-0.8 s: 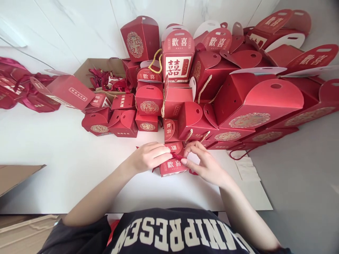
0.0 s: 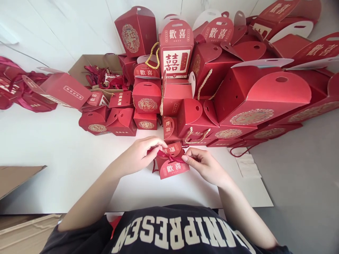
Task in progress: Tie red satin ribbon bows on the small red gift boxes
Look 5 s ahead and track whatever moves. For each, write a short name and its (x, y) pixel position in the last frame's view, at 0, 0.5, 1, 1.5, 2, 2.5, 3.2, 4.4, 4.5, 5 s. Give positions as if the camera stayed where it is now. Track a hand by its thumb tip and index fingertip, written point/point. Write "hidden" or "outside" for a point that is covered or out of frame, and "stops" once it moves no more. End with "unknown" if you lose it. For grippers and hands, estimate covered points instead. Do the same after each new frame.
small red gift box with ribbon: (172, 162) (172, 162) (171, 161) (172, 160) (172, 160) (170, 161) (167, 162) (166, 162) stops
red satin ribbon: (171, 158) (170, 158) (170, 158) (171, 159) (169, 159) (168, 159) (165, 161) (166, 158) (166, 159) (162, 160)
left hand: (158, 149)/(166, 149) (162, 154)/(158, 162) (162, 155)/(161, 159) (166, 159)/(162, 172) (158, 162)/(157, 167) (162, 151)/(155, 163) (150, 171)/(147, 175) (166, 160)/(167, 158) (165, 162)/(166, 157) (165, 163)/(167, 161)
right hand: (183, 156)/(191, 165) (183, 157)/(190, 165) (183, 156)/(190, 165) (185, 155)/(192, 164) (188, 154)/(193, 163) (180, 156)/(182, 163) (178, 153)/(187, 158) (181, 153)/(188, 161) (184, 155)/(189, 163) (169, 161)/(161, 158)

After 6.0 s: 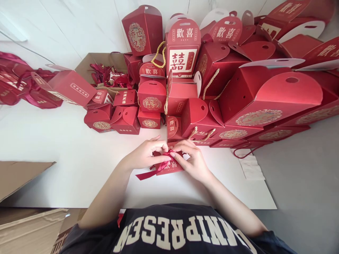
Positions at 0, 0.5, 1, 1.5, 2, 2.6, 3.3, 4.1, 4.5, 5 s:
small red gift box with ribbon: (169, 160) (169, 160) (169, 160) (169, 159) (169, 159) (169, 159) (169, 159) (169, 157) (168, 155) (166, 153)
left hand: (169, 157)/(163, 156) (169, 152)/(162, 158) (168, 160)/(168, 155) (164, 158)/(169, 155) (164, 156)/(168, 157) (163, 156)/(167, 159) (163, 158)/(158, 156) (156, 159)/(153, 162) (154, 155)/(155, 150) (155, 152)/(153, 155)
right hand: (172, 154)/(172, 154) (174, 157)/(173, 160) (174, 160)/(171, 160) (175, 159)/(172, 159) (175, 154)/(171, 155) (176, 155)/(172, 154) (172, 156)/(174, 158) (182, 152)/(185, 155) (182, 150)/(183, 147) (161, 171)/(160, 160)

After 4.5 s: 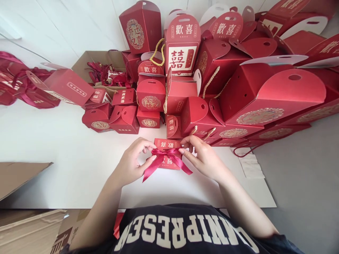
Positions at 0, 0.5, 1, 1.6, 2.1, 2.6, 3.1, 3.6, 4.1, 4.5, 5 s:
small red gift box with ribbon: (167, 155) (166, 153) (163, 152) (163, 153) (163, 153) (160, 155) stops
red satin ribbon: (166, 153) (159, 156) stops
left hand: (153, 155)/(155, 149) (155, 152)/(152, 155) (149, 151)/(152, 154) (147, 154)/(156, 154) (145, 155)/(156, 154) (153, 145)/(149, 152) (154, 149)/(150, 157) (160, 159)/(152, 161) (160, 162)/(161, 152) (151, 147)/(146, 158) (154, 148)/(146, 159)
right hand: (182, 150)/(183, 147) (160, 171)/(159, 160) (168, 168)/(164, 167) (167, 168)/(165, 167) (168, 168)/(165, 167) (170, 167)/(166, 166) (179, 149)/(174, 147) (169, 153)/(173, 160) (172, 152)/(177, 160) (173, 152)/(178, 159) (177, 161)/(187, 169)

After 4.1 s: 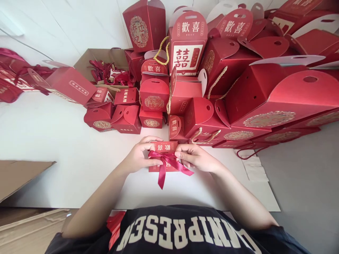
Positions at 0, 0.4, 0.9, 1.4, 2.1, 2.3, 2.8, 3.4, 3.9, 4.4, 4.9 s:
small red gift box with ribbon: (163, 157) (163, 157) (164, 157) (165, 158) (164, 158) (167, 155) (171, 160) (174, 160) (172, 157) stops
red satin ribbon: (164, 157) (163, 157) (164, 156) (163, 156) (162, 157) (167, 155) (172, 158) (172, 157) (171, 155) stops
left hand: (163, 163)/(163, 153) (153, 148)/(148, 159) (157, 149)/(148, 160) (159, 148)/(148, 158) (153, 172)/(148, 184) (161, 174)/(159, 181) (155, 170)/(149, 177) (163, 161)/(162, 155) (165, 152)/(154, 158) (164, 150)/(152, 158) (166, 149)/(150, 154)
right hand: (176, 154)/(180, 161) (177, 153)/(181, 160) (180, 163)/(190, 171) (182, 165)/(192, 172) (173, 158)/(180, 163) (174, 162)/(182, 167) (182, 155)/(189, 163) (180, 153)/(185, 157) (182, 154)/(190, 160) (183, 156)/(192, 161) (187, 169)/(195, 167)

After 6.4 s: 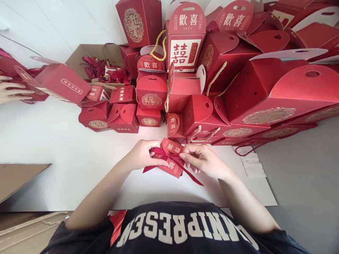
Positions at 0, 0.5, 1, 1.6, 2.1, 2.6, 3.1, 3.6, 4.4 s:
left hand: (169, 164)/(161, 156) (169, 164)/(163, 157) (167, 165)/(153, 160) (164, 153)/(150, 160) (164, 148)/(149, 153) (158, 156)/(149, 157) (156, 166)/(149, 172) (148, 154)/(147, 151) (162, 150)/(153, 154)
right hand: (181, 155)/(188, 164) (183, 156)/(191, 166) (181, 151)/(190, 158) (193, 165)/(195, 169) (192, 159)/(202, 168) (203, 153)/(200, 153) (182, 146)/(188, 153) (194, 148)/(193, 151) (167, 154)/(170, 156)

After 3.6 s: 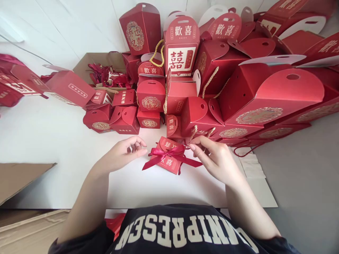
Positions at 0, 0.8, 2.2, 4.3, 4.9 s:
small red gift box with ribbon: (169, 156) (168, 155) (169, 155) outside outside
red satin ribbon: (166, 154) (161, 153) (168, 151) outside outside
small red gift box with open flaps: (69, 87) (69, 87) (69, 87) (69, 87) (114, 122)
left hand: (148, 153)/(146, 151) (161, 150)/(153, 153) (167, 149)/(152, 153) (54, 114)/(2, 102) unknown
right hand: (190, 147)/(190, 150) (165, 154)/(169, 155) (190, 155)/(190, 146) (176, 179)/(172, 177) (175, 177)/(172, 175)

